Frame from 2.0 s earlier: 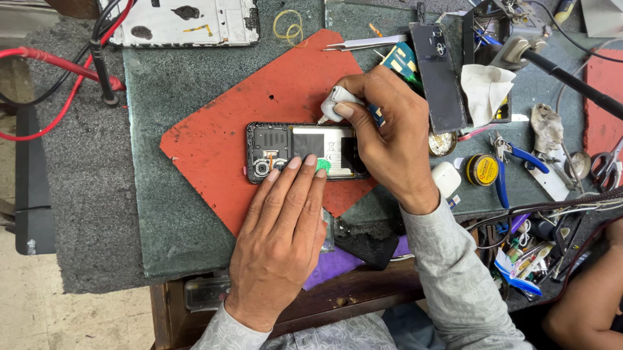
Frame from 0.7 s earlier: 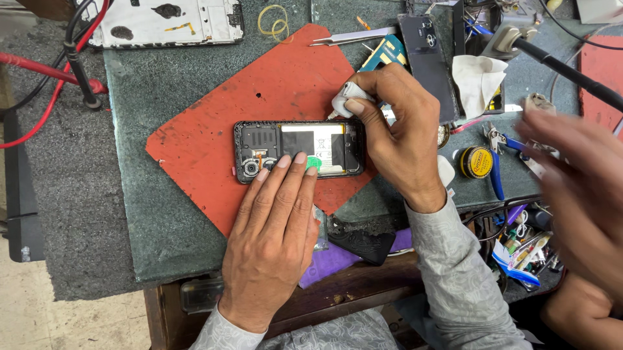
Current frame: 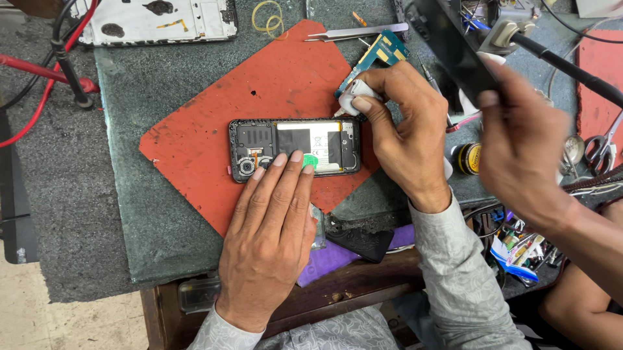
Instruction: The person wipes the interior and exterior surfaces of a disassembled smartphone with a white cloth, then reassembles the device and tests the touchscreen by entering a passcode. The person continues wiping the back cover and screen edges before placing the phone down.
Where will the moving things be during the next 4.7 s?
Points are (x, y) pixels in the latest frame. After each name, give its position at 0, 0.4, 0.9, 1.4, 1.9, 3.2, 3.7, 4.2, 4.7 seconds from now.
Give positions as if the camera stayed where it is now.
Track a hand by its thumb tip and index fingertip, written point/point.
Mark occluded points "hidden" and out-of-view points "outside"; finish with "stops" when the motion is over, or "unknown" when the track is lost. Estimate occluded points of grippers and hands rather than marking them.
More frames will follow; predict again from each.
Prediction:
white glue tube: (355, 97) (363, 98) (371, 99) (377, 98) (381, 100) (386, 125) (387, 130) (388, 135) (387, 143)
right hand: (359, 96)/(359, 89) (365, 98)/(369, 89) (375, 98)/(376, 91) (380, 97)/(381, 88) (385, 99)/(389, 96) (395, 127)/(396, 118) (395, 132)/(395, 124) (397, 137)/(393, 127) (396, 145)/(394, 136)

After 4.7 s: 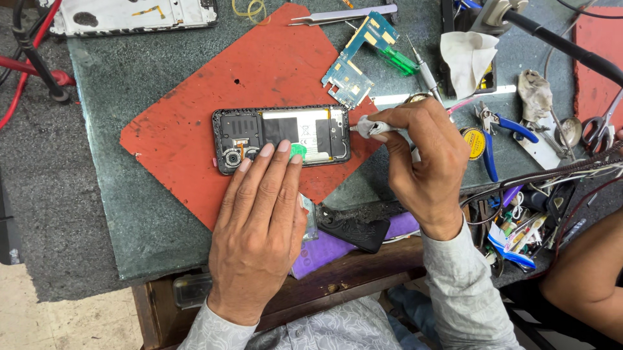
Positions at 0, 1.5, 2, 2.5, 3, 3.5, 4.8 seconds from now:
white glue tube: (374, 127) (371, 157) (381, 155) (375, 170) (372, 171) (314, 179) (264, 196)
opened smartphone: (281, 138) (281, 138) (281, 138) (281, 138) (275, 139) (262, 125) (262, 125)
red rubber mat: (247, 119) (247, 119) (247, 119) (247, 119) (252, 132) (247, 131) (247, 131)
left hand: (300, 197)/(295, 159) (299, 196)/(292, 157) (280, 196)/(268, 149) (242, 185)/(177, 70) (245, 187)/(147, 55) (245, 185)/(93, 89) (203, 210)/(174, 172)
right hand: (384, 129)/(380, 120) (388, 159)/(376, 146) (384, 158)/(390, 149) (375, 182)/(387, 167) (371, 183)/(384, 167) (316, 190)/(328, 174) (276, 205)/(271, 189)

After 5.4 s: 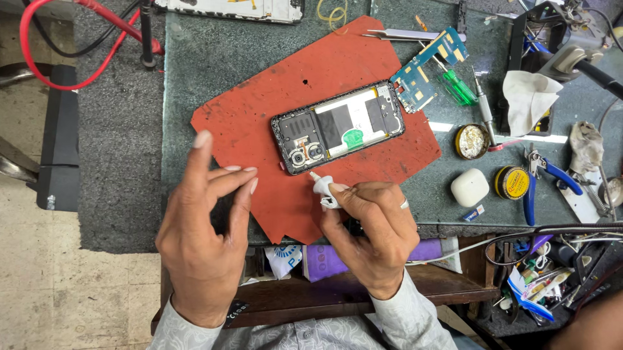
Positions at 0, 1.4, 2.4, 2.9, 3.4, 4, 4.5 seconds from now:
white glue tube: (327, 192) (346, 185) (357, 180) (363, 177) (371, 177) (379, 173) (386, 168)
left hand: (255, 181)/(203, 135) (239, 150)/(225, 113) (240, 151)/(231, 116) (228, 144)/(230, 125) (235, 148)/(229, 116) (237, 145)/(230, 114) (230, 141)/(233, 114)
right hand: (336, 202)/(341, 188) (349, 197)/(359, 183) (362, 192)/(372, 178) (364, 185)/(377, 175) (368, 182)/(385, 175) (382, 180)/(397, 173) (387, 175)/(403, 169)

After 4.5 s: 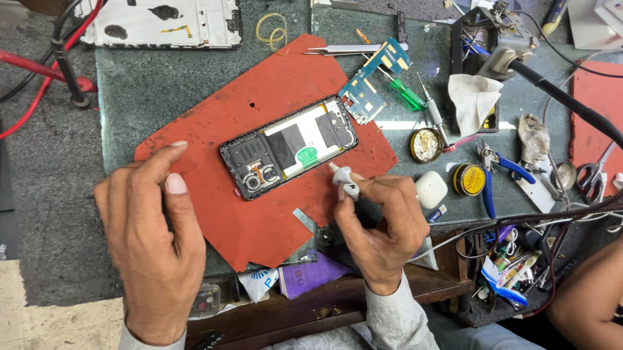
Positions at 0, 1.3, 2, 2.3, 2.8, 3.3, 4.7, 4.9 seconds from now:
white glue tube: (346, 182) (360, 173) (370, 168) (367, 169) (370, 166) (373, 161) (390, 176) (320, 207)
left hand: (177, 177)/(177, 148) (170, 174)/(158, 144) (174, 174)/(172, 143) (178, 178)/(168, 144) (172, 173)/(156, 135) (180, 174)/(160, 140) (332, 36)/(338, 24) (210, 5)/(195, 12)
right hand: (348, 188)/(360, 182) (358, 182)/(372, 173) (368, 177)/(381, 168) (367, 176)/(380, 166) (367, 170)/(382, 164) (371, 166)/(386, 172) (390, 184)/(402, 178) (326, 209)/(336, 196)

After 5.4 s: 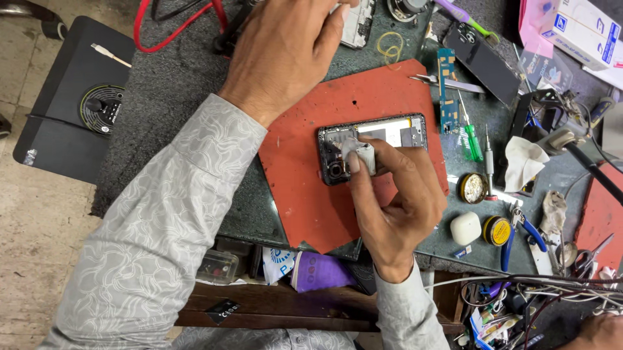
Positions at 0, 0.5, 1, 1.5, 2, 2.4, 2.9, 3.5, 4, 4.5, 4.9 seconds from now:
white glue tube: (358, 154) (344, 147) (346, 152) (346, 158) (348, 164) (348, 168) (350, 176) (352, 185) (353, 191) (438, 200) (441, 194)
left hand: (336, 10)/(339, 4) (344, 17)/(339, 13) (344, 22)/(339, 17) (343, 24)/(339, 19) (342, 25)/(337, 22) (338, 26)/(336, 22) (338, 26)/(337, 22) (336, 26)/(336, 21) (334, 26)/(334, 17) (340, 23)/(326, 30) (343, 26)/(350, 22)
right hand: (356, 157)/(369, 142) (340, 152)/(354, 133) (343, 155)/(356, 136) (345, 160)/(357, 142) (345, 163)/(357, 146) (345, 169)/(357, 150) (347, 175)/(359, 157) (351, 186)/(359, 167) (352, 193)/(363, 174) (455, 196)/(458, 179) (496, 150)/(523, 127)

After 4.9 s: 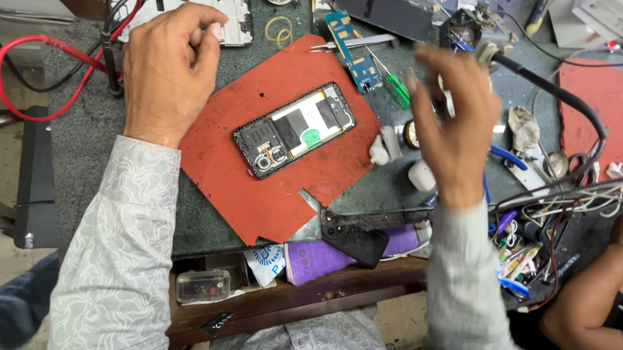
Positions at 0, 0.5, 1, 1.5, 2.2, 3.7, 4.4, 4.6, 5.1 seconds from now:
opened smartphone: (294, 130) (294, 130) (294, 130) (294, 130) (294, 130) (297, 138) (298, 132) (305, 129) (315, 121)
dark phone back cover: (387, 15) (446, 16) (471, 154) (371, 172) (303, 128) (297, 133) (298, 128) (305, 126) (314, 119)
red rubber mat: (276, 138) (276, 138) (276, 138) (276, 138) (276, 138) (276, 138) (278, 137) (287, 133) (287, 128)
left hand: (213, 31)/(217, 25) (237, 35)/(229, 10) (286, 190)/(251, 94) (250, 207)/(215, 151) (255, 205)/(234, 146) (256, 200)/(250, 155) (269, 194)/(260, 154) (286, 175)/(276, 147) (321, 160)/(312, 116)
right hand: (410, 91)/(421, 60) (466, 41)/(468, 23) (470, 195)/(463, 137) (382, 234)/(391, 119) (326, 160)/(303, 87) (319, 162)/(292, 93) (331, 187)/(327, 136) (314, 214)/(324, 167) (320, 203)/(347, 145)

